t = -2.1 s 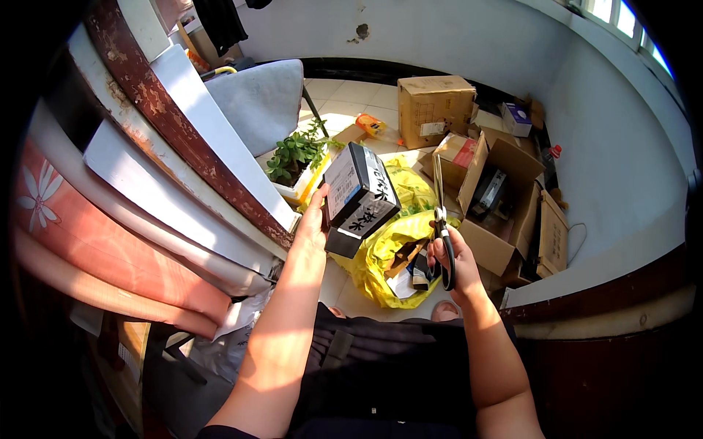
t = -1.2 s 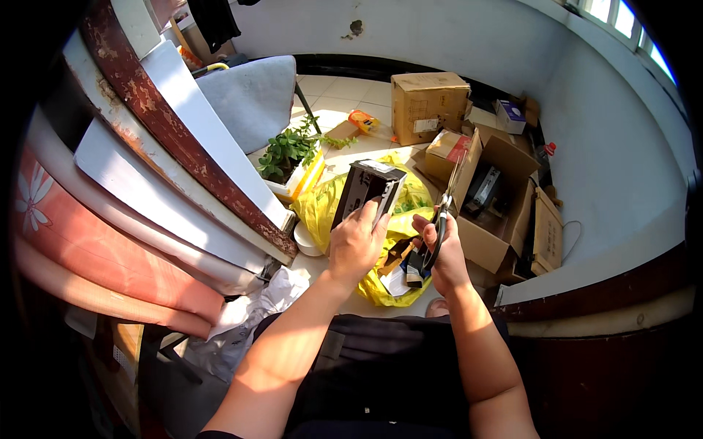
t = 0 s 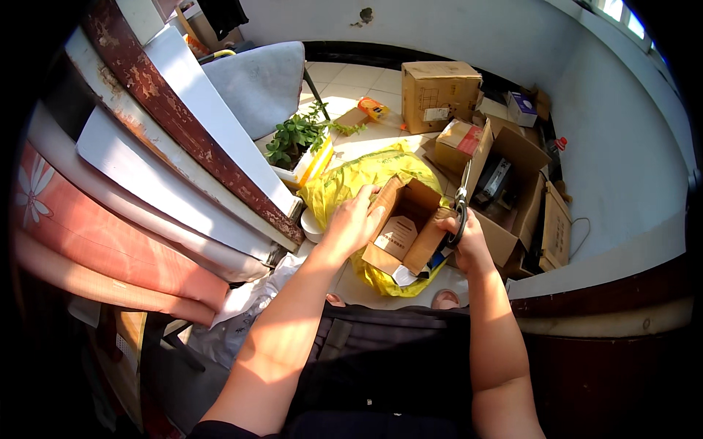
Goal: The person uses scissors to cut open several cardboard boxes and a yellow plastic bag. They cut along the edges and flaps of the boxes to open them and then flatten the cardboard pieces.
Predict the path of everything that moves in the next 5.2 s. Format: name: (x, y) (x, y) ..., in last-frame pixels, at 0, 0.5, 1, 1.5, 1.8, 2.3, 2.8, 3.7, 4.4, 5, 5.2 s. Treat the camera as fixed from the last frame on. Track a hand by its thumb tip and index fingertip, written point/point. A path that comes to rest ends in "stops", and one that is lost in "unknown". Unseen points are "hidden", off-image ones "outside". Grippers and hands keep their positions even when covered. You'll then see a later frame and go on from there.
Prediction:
black printed cardboard box: (404, 227) (424, 210) (424, 201) (349, 171) (347, 174) (343, 174) (346, 178) (343, 172) (402, 195) (402, 200) (394, 202)
black-handled scissors: (460, 204) (477, 203) (471, 207) (420, 210) (415, 209) (411, 217) (400, 229) (386, 243) (459, 191) (456, 197) (453, 199)
left hand: (382, 209)/(373, 192) (391, 240)/(376, 181) (400, 229)/(375, 174) (318, 171)/(347, 174) (321, 171)/(348, 175) (333, 178)/(328, 179) (340, 184)/(320, 191) (327, 176)/(333, 179) (385, 208)/(397, 198) (387, 209)/(387, 192) (375, 204)/(384, 198)
right hand: (442, 220)/(447, 207) (459, 209)/(464, 203) (460, 203)/(457, 202) (426, 239)/(429, 195) (426, 240)/(420, 199) (422, 249)/(416, 207) (410, 260)/(407, 223) (403, 269)/(399, 233) (433, 210)/(456, 184) (434, 221)/(449, 194) (433, 222)/(447, 197)

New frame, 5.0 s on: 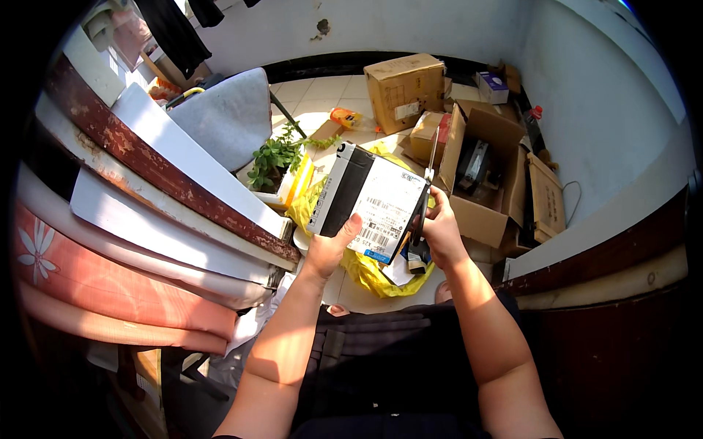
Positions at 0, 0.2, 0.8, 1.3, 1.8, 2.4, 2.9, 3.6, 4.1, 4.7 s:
black printed cardboard box: (371, 203) (365, 207) (360, 209) (389, 203) (382, 225) (383, 219) (386, 218) (384, 227) (387, 226) (381, 235)
black-handled scissors: (426, 189) (424, 191) (424, 190) (436, 199) (415, 207) (420, 200) (423, 204) (429, 209) (415, 204) (396, 217)
left hand: (355, 215)/(355, 198) (346, 212)/(356, 204) (337, 212)/(355, 207) (354, 215)/(316, 195) (388, 257)/(354, 195) (390, 247)/(349, 191) (392, 256)/(357, 189) (381, 243)/(347, 189) (379, 236)/(354, 193) (363, 230)/(358, 221)
right hand: (407, 217)/(420, 187) (407, 218)/(419, 191) (403, 221)/(417, 189) (418, 212)/(439, 192) (405, 231)/(420, 205) (399, 225)/(415, 199) (407, 227)/(421, 198) (403, 237)/(417, 212) (399, 233)/(417, 209) (395, 245)/(405, 220)

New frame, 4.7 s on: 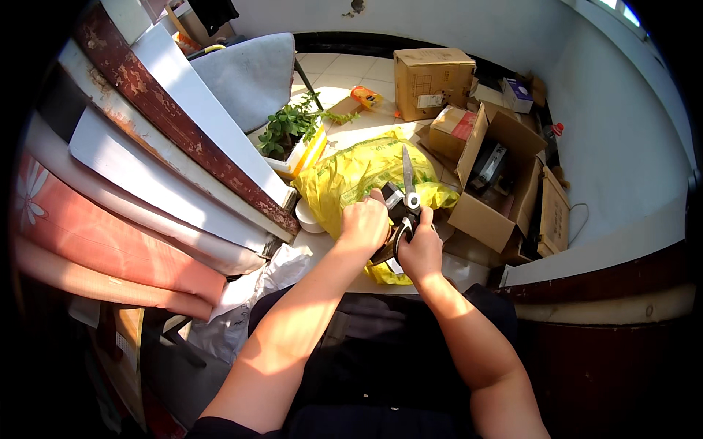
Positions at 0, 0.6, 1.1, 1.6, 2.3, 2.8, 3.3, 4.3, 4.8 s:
black printed cardboard box: (392, 219) (386, 224) (395, 203) (405, 183) (409, 185) (396, 173) (407, 163) (402, 190) (397, 183)
black-handled scissors: (412, 203) (410, 215) (439, 188) (437, 206) (451, 186) (445, 190) (449, 185) (448, 182) (452, 199)
left hand: (375, 211)/(371, 201) (360, 224)/(356, 216) (373, 228)/(360, 230) (376, 202)/(364, 210) (377, 233)/(370, 228) (376, 212)/(366, 208) (404, 205)/(413, 208) (420, 243)/(426, 241) (405, 215)/(423, 225)
right hand: (406, 232)/(419, 208) (421, 235)/(422, 207) (423, 206)/(439, 187) (408, 222)/(424, 215) (435, 215)/(443, 189) (419, 204)/(434, 194) (409, 196)/(448, 174) (418, 219)/(429, 173) (415, 212)/(449, 183)

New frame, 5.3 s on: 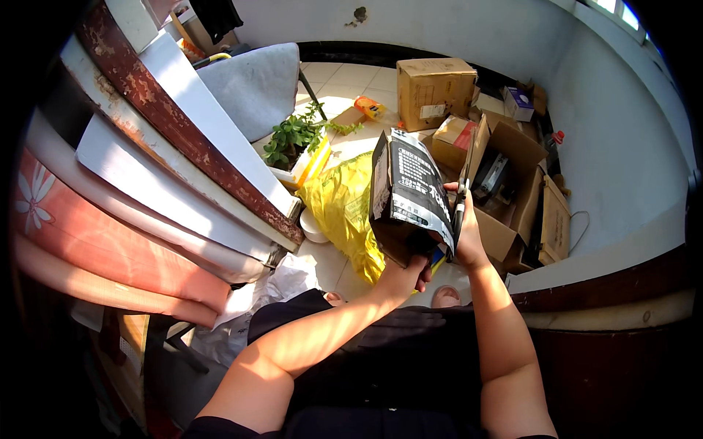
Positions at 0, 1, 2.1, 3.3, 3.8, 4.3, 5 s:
black printed cardboard box: (409, 198) (405, 195) (411, 206) (359, 263) (372, 278) (387, 216) (393, 222)
black-handled scissors: (460, 198) (467, 197) (465, 216) (430, 256) (425, 268) (445, 215) (431, 223)
left hand: (424, 252)/(429, 261) (401, 234)/(401, 256) (408, 214)/(390, 211) (391, 207)/(377, 226) (408, 213)/(404, 230) (431, 253)/(419, 249) (395, 259)/(393, 247)
right hand: (426, 224)/(446, 187) (446, 202)/(456, 195) (455, 213)/(446, 216) (445, 285)/(429, 246) (448, 287)/(429, 258) (421, 227)/(432, 217) (413, 243)/(429, 225)

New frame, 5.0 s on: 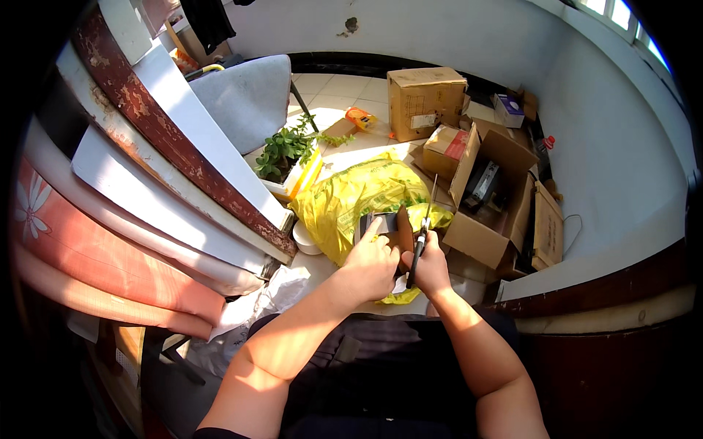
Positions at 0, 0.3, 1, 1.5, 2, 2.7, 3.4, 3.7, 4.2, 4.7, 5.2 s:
black printed cardboard box: (384, 233) (394, 228) (390, 234) (408, 215) (377, 210) (377, 218) (428, 266) (437, 264) (412, 261) (396, 245) (412, 243)
black-handled scissors: (423, 233) (446, 223) (415, 219) (444, 222) (388, 237) (453, 217) (459, 276) (462, 279) (467, 284) stops
yellow plastic sack: (357, 203) (357, 203) (357, 203) (357, 203) (357, 203) (357, 203) (357, 203) (357, 203) (382, 187) (382, 198) (389, 203)
left hand: (388, 270)/(385, 258) (405, 266)/(413, 257) (369, 217)/(374, 199) (390, 219)/(380, 224) (364, 195)/(374, 197) (373, 231)/(369, 236) (418, 263)/(415, 263) (414, 266)/(403, 258) (391, 191)/(388, 186) (381, 209)/(387, 193) (392, 211)/(402, 198)
right hand: (405, 254)/(420, 235) (423, 236)/(432, 232) (412, 247)/(422, 224) (414, 232)/(450, 218) (387, 262)/(394, 233) (451, 239)/(454, 221) (455, 260)/(457, 263) (449, 271)/(453, 261) (424, 259)/(424, 248) (405, 242)/(422, 226) (403, 267)/(401, 240)

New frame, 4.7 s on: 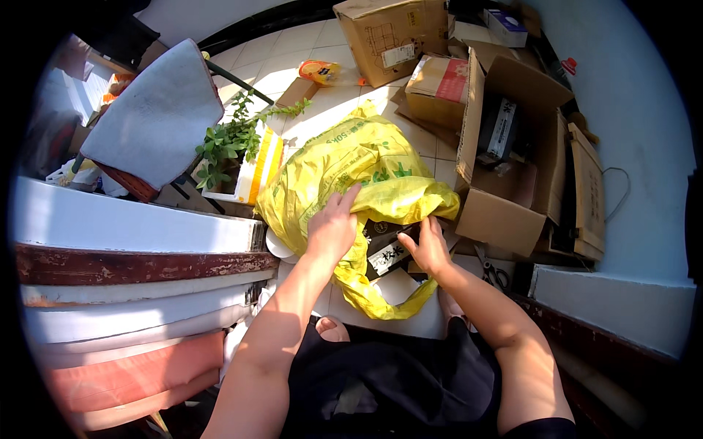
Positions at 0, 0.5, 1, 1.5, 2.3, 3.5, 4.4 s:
black printed cardboard box: (389, 246) (411, 235) (425, 231) hidden hidden hidden hidden
yellow plastic sack: (351, 192) (379, 196) (374, 192) (369, 189) (368, 190) (355, 197) (355, 197)
black printed cardboard box: (498, 128) (498, 128) (498, 128) (498, 128) (511, 130) (413, 256) (399, 246)
left hand: (351, 214)/(355, 187) (367, 216)/(377, 192) (374, 211)/(379, 191) (375, 233)/(379, 209) (403, 251)/(404, 213) (392, 290)/(418, 231) (374, 273)/(371, 212)
right hand: (400, 241)/(421, 210) (404, 269)/(395, 236) (432, 255)/(432, 224) (475, 200)/(471, 196) (498, 144)/(535, 136) (481, 288)/(500, 272) (491, 308)/(492, 284)

